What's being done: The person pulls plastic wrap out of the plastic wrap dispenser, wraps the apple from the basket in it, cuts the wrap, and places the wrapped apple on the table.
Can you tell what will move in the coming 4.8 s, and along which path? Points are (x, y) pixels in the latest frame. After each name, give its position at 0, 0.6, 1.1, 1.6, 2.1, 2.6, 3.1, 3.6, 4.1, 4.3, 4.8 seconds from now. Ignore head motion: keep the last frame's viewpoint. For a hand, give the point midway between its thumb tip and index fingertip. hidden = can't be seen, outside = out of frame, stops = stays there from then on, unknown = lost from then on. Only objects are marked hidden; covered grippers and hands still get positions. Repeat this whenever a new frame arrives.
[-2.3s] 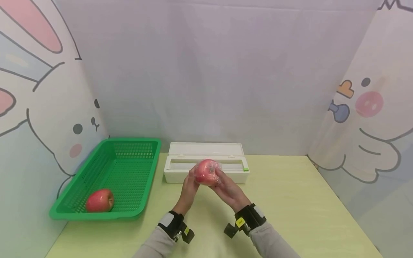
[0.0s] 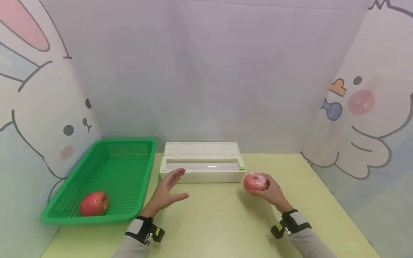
red apple wrapped in plastic: (256, 183) (272, 188) (275, 196) (277, 198) (280, 197) stops
left hand: (189, 180) (185, 183) (185, 181) (184, 182) (185, 175) (199, 164) (194, 167) (186, 172) stops
right hand: (257, 181) (275, 186) (278, 195) (278, 194) (268, 178) (238, 165) (227, 168) stops

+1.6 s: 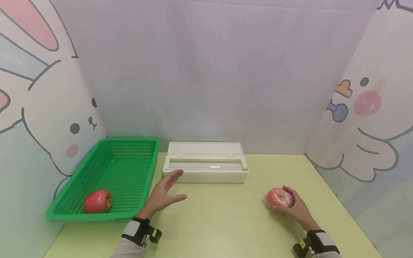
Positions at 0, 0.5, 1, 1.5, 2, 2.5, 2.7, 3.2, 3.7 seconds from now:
left hand: (187, 182) (188, 175) (202, 164) (197, 167) (189, 171) stops
right hand: (281, 195) (271, 179) (241, 166) (230, 168) stops

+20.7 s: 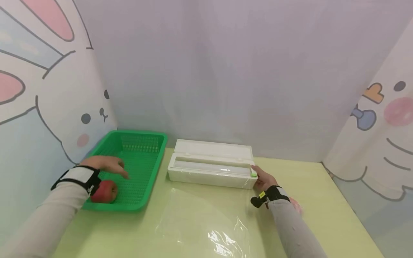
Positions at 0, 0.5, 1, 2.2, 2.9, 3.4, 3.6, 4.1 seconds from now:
bare red apple: (104, 192) (106, 192) hidden (185, 173) (210, 219) (211, 230) (209, 230) (204, 226)
left hand: (130, 172) (122, 180) unknown

